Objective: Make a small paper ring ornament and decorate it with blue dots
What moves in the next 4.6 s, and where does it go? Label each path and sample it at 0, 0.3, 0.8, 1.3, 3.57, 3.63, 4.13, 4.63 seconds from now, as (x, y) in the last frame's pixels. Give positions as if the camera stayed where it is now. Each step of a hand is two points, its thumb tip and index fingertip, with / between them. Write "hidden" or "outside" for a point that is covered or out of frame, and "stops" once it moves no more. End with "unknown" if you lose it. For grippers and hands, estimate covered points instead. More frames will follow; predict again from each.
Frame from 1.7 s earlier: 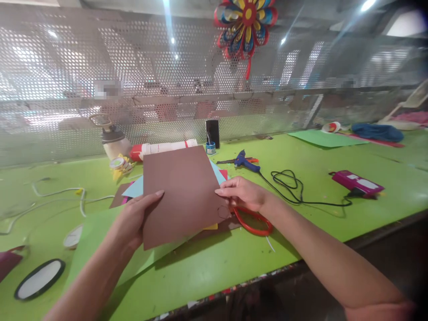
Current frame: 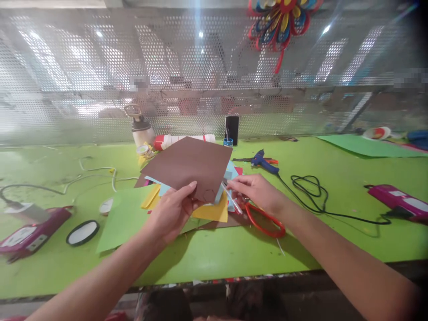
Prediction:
brown paper sheet: (190, 167) (176, 153) (163, 155) (166, 157) (186, 168) (176, 167) (131, 145) (150, 160)
scissors with red and yellow handles: (254, 212) (253, 208) (253, 206) (269, 204) (267, 236) (266, 235) (213, 231) (210, 239)
left hand: (199, 182)/(204, 180) (186, 176)/(189, 164) (176, 174)/(180, 163) (179, 176)/(184, 169) (188, 184)/(191, 179) (183, 179)/(186, 172) (154, 163)/(153, 152) (166, 170)/(164, 159)
right hand: (227, 184)/(229, 194) (257, 209)/(250, 198) (266, 214)/(251, 195) (269, 214)/(257, 199) (267, 240)/(256, 230) (264, 238)/(253, 227) (214, 246)/(212, 225) (207, 243)/(210, 228)

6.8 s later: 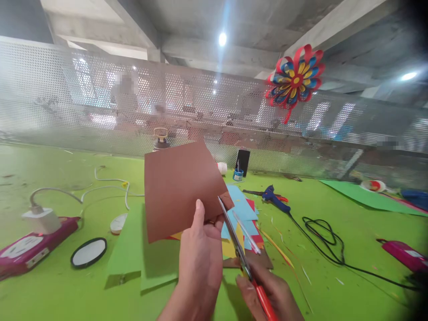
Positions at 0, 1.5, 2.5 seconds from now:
brown paper sheet: (183, 188) (173, 186) (206, 201)
scissors with red and yellow handles: hidden (273, 296) (311, 309)
left hand: (201, 199)/(194, 188) (190, 197)/(184, 188) (217, 210)/(219, 209)

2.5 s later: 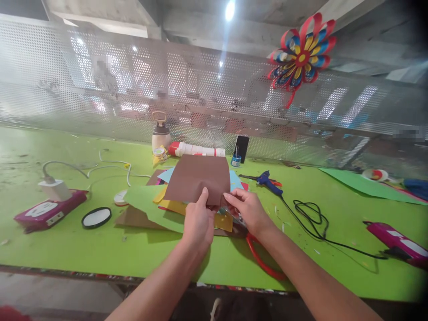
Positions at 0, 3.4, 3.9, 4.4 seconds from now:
stack of colored paper sheets: (181, 198) (198, 188) (190, 197) (192, 196)
right hand: (222, 194)/(220, 194) (205, 220)/(203, 210) (201, 233)/(199, 223) (212, 224)/(211, 216)

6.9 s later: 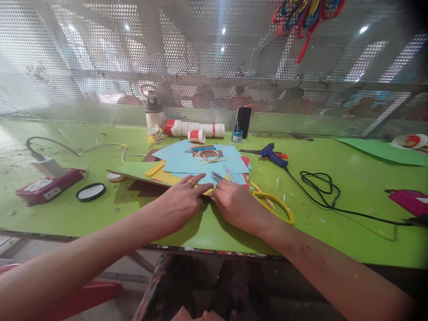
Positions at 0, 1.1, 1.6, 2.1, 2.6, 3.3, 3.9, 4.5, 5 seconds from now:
small green paper circle: hidden hidden hidden hidden hidden hidden (207, 183) (206, 170) (207, 171)
small brown paper piece: hidden hidden hidden (206, 218) hidden hidden hidden (206, 192) (206, 192)
left hand: (198, 204)/(198, 206) (188, 196)/(193, 197) (179, 185)/(177, 191) (193, 174)/(196, 177) (198, 171)/(201, 177) (200, 182)/(203, 188) (210, 175)/(207, 184) (207, 171)/(204, 180) (208, 173)/(205, 181)
right hand: (212, 195)/(215, 202) (211, 202)/(216, 208) (208, 211)/(199, 206) (212, 221)/(211, 212) (211, 208)/(211, 213) (203, 165)/(210, 181) (206, 172)/(208, 179) (207, 172)/(211, 181) (210, 171)/(211, 177)

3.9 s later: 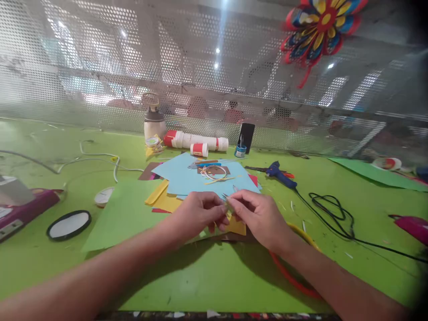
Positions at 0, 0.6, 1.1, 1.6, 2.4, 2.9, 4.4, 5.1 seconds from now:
small green paper circle: (227, 214) (226, 198) (228, 201) (230, 203) (222, 212) (222, 209) (230, 204) (229, 205)
white segmented paper disc: (104, 197) (104, 197) (104, 197) (104, 197) (103, 185) (102, 177) (229, 201) (227, 204)
left hand: (232, 206)/(226, 215) (230, 202)/(224, 211) (231, 204)/(226, 213) (207, 183)/(207, 186) (114, 196)/(116, 187) (111, 185)/(106, 166) (236, 216)/(235, 190) (235, 206)/(235, 194)
right hand: (226, 201)/(227, 209) (229, 202)/(232, 212) (234, 201)/(232, 208) (231, 201)/(234, 210) (223, 209)/(225, 217) (223, 209)/(225, 216) (236, 202)/(234, 208) (235, 205)/(233, 209)

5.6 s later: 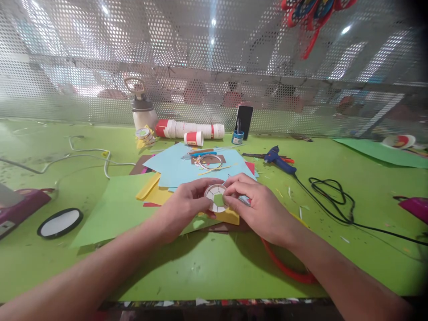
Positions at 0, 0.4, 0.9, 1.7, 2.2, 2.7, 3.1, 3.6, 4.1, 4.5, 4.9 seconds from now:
small green paper circle: (219, 200) (219, 202) (219, 204) (218, 203) (219, 202) (218, 201) (219, 195) (218, 194) (218, 190) (216, 188) (211, 181)
white segmented paper disc: (216, 198) (217, 201) (217, 203) (217, 201) (218, 202) (218, 201) (220, 194) (218, 193) (219, 190) (216, 186) (212, 179)
left hand: (218, 206)/(228, 186) (224, 205)/(228, 190) (223, 208)/(229, 192) (225, 205)/(228, 191) (221, 205)/(227, 189) (219, 204)/(228, 188) (219, 192)/(221, 183) (223, 199)/(222, 181) (221, 193)/(220, 177) (219, 190)/(217, 174) (214, 183)/(211, 167)
right hand: (226, 196)/(224, 205) (225, 198)/(225, 206) (225, 200)/(225, 208) (227, 199)/(226, 203) (226, 194)/(225, 179) (221, 199)/(219, 180) (223, 193)/(223, 175) (223, 192)/(223, 175) (237, 182)/(234, 169) (237, 189)/(227, 184) (218, 208)/(214, 185)

